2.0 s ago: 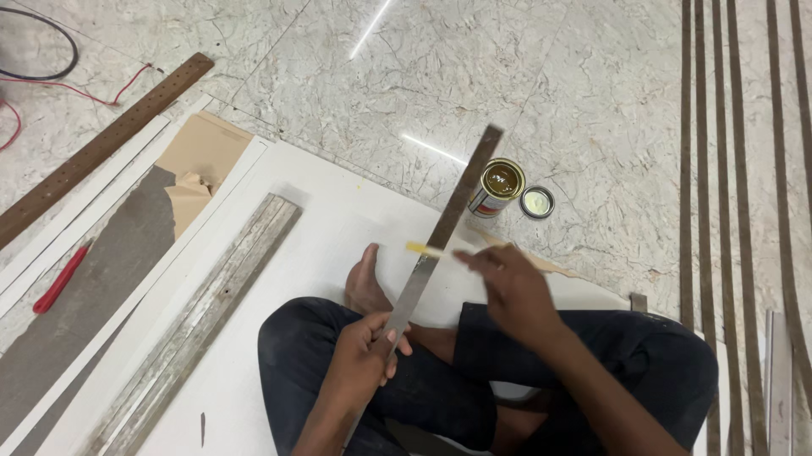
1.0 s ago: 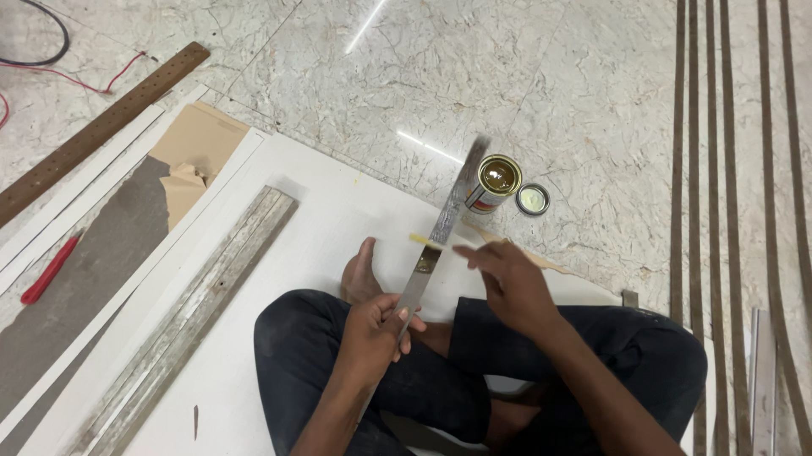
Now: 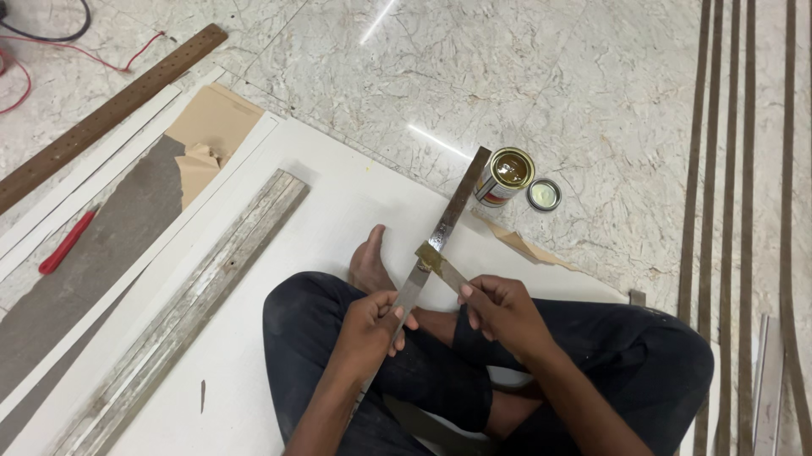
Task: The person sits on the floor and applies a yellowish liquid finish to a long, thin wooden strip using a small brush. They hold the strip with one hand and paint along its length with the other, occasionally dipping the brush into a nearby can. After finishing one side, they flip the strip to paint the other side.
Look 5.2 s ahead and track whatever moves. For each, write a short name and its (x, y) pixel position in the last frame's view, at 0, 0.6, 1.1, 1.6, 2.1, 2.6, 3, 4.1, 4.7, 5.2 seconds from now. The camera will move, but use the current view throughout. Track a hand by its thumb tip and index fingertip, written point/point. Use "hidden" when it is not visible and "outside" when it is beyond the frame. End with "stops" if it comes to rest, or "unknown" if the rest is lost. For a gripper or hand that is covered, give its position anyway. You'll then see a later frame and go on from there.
long thin laminate strip: (416, 280) (420, 268) (421, 267) (420, 281) (417, 277) (415, 261) (421, 279) (412, 263) stops
small flat yellow-tipped applicator: (453, 277) (442, 281) (451, 263) (449, 277) (437, 276) (438, 275) (458, 268) (444, 260) (439, 245) (437, 280)
left hand: (401, 308)/(415, 303) (400, 307)/(413, 305) (400, 305)/(415, 302) (402, 317)/(412, 314) (400, 320)/(412, 319) (401, 299)/(414, 294) (392, 323)/(398, 331) (385, 303)/(400, 303) (391, 299)/(407, 298) (392, 290)/(406, 289)
right hand: (463, 287)/(460, 305) (471, 306)/(452, 277) (479, 291)/(458, 260) (480, 301)/(455, 274) (462, 292)/(425, 265) (474, 302)/(441, 272) (494, 296)/(463, 266) (475, 282)/(449, 258) (469, 271)/(445, 249) (471, 301)/(440, 278)

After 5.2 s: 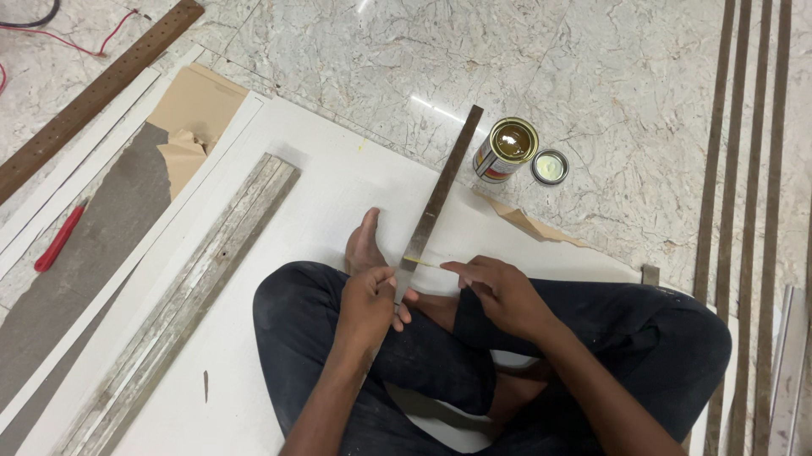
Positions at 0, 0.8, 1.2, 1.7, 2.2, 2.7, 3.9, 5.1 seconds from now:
small flat yellow-tipped applicator: (439, 266) (446, 242) (440, 275) (430, 266) (433, 288) (450, 269) (447, 282) (444, 262)
left hand: (392, 277)/(407, 275) (393, 295)/(410, 296) (399, 293)/(411, 288) (394, 305)/(406, 297) (392, 300)/(404, 292) (394, 297)/(409, 293) (394, 293)/(407, 285) (403, 288)/(413, 279)
right hand: (475, 287)/(442, 264) (479, 266)/(449, 239) (475, 299)/(443, 273) (467, 287)/(433, 259) (467, 305)/(434, 282) (486, 287)/(452, 261) (459, 285)/(469, 313) (476, 283)/(443, 259)

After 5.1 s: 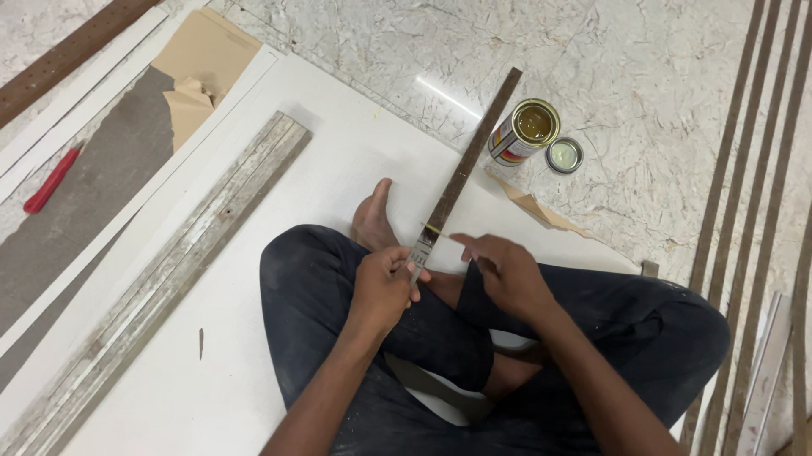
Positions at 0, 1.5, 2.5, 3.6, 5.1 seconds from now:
long thin laminate strip: (436, 220) (424, 240) (436, 211) (437, 229) (441, 206)
left hand: (411, 262)/(420, 255) (409, 277)/(401, 273) (403, 266)/(413, 274) (408, 286)/(407, 288) (406, 265)/(418, 275)
right hand: (485, 263)/(454, 236) (493, 251)/(464, 225) (482, 271)/(450, 246) (491, 268)/(462, 241) (496, 269)/(472, 239)

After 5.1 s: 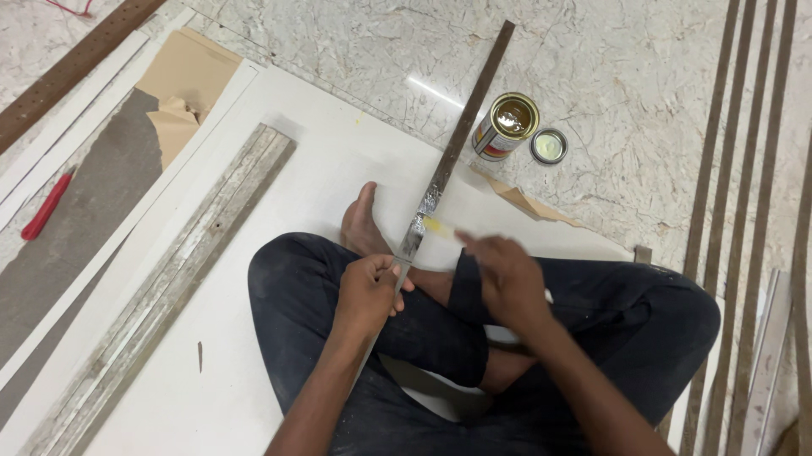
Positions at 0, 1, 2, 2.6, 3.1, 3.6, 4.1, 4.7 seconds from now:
small flat yellow-tipped applicator: (457, 237) (443, 255) (435, 263) (433, 264) (454, 249) (451, 258) (445, 267) (431, 266)
left hand: (397, 265)/(409, 274) (397, 279)/(407, 278) (395, 284)/(406, 279) (393, 275)/(406, 271) (391, 278)/(404, 277) (392, 277)/(404, 274) (391, 273)/(402, 268) (398, 264)/(410, 257)
right hand: (486, 264)/(460, 236) (466, 272)/(432, 247) (442, 281)/(419, 256) (467, 284)/(432, 256) (476, 278)/(455, 245) (466, 258)/(456, 280) (461, 271)/(466, 296) (460, 284)/(431, 260)

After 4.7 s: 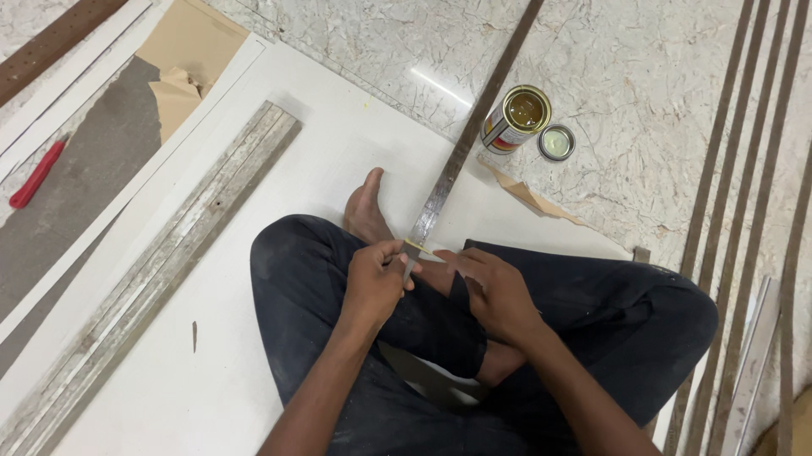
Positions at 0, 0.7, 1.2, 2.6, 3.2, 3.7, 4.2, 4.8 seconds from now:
long thin laminate strip: (445, 181) (452, 187) (438, 200) (445, 178) (446, 182) stops
small flat yellow-tipped applicator: (438, 257) (456, 218) (449, 241) (442, 252) (454, 268) (450, 230) (454, 228) (442, 245)
left hand: (405, 254)/(416, 248) (401, 274)/(414, 274) (403, 272)/(411, 265) (398, 266)/(411, 257) (399, 265)/(414, 255) (401, 264)/(415, 256) (405, 268)/(417, 256) (408, 265)/(421, 257)
right hand: (467, 277)/(439, 252) (487, 243)/(454, 216) (479, 263)/(449, 238) (449, 258)/(452, 275) (464, 287)/(438, 252) (474, 255)/(447, 226) (481, 256)/(454, 225) (466, 264)/(439, 239)

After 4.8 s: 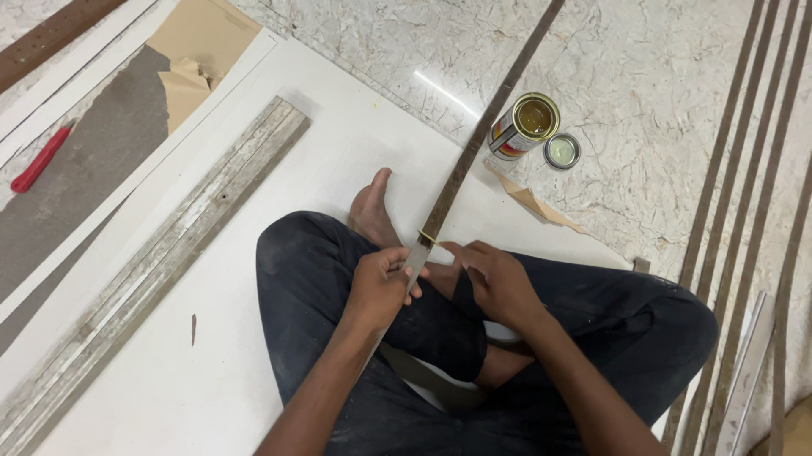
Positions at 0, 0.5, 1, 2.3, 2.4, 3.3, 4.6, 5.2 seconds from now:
long thin laminate strip: (450, 189) (448, 202) (452, 192) (439, 207) (440, 209) (452, 193) (453, 187) (456, 183)
left hand: (411, 268)/(424, 260) (401, 290)/(412, 287) (403, 282)/(417, 279) (402, 278)/(411, 275) (400, 292)/(408, 296) (398, 279)/(416, 280) (406, 273)/(423, 273) (410, 268)/(426, 268)
right hand: (469, 268)/(443, 243) (480, 266)/(450, 239) (470, 275)/(440, 247) (486, 268)/(455, 236) (484, 261)/(454, 232) (482, 279)/(458, 257) (484, 266)/(451, 237) (480, 266)/(454, 233)

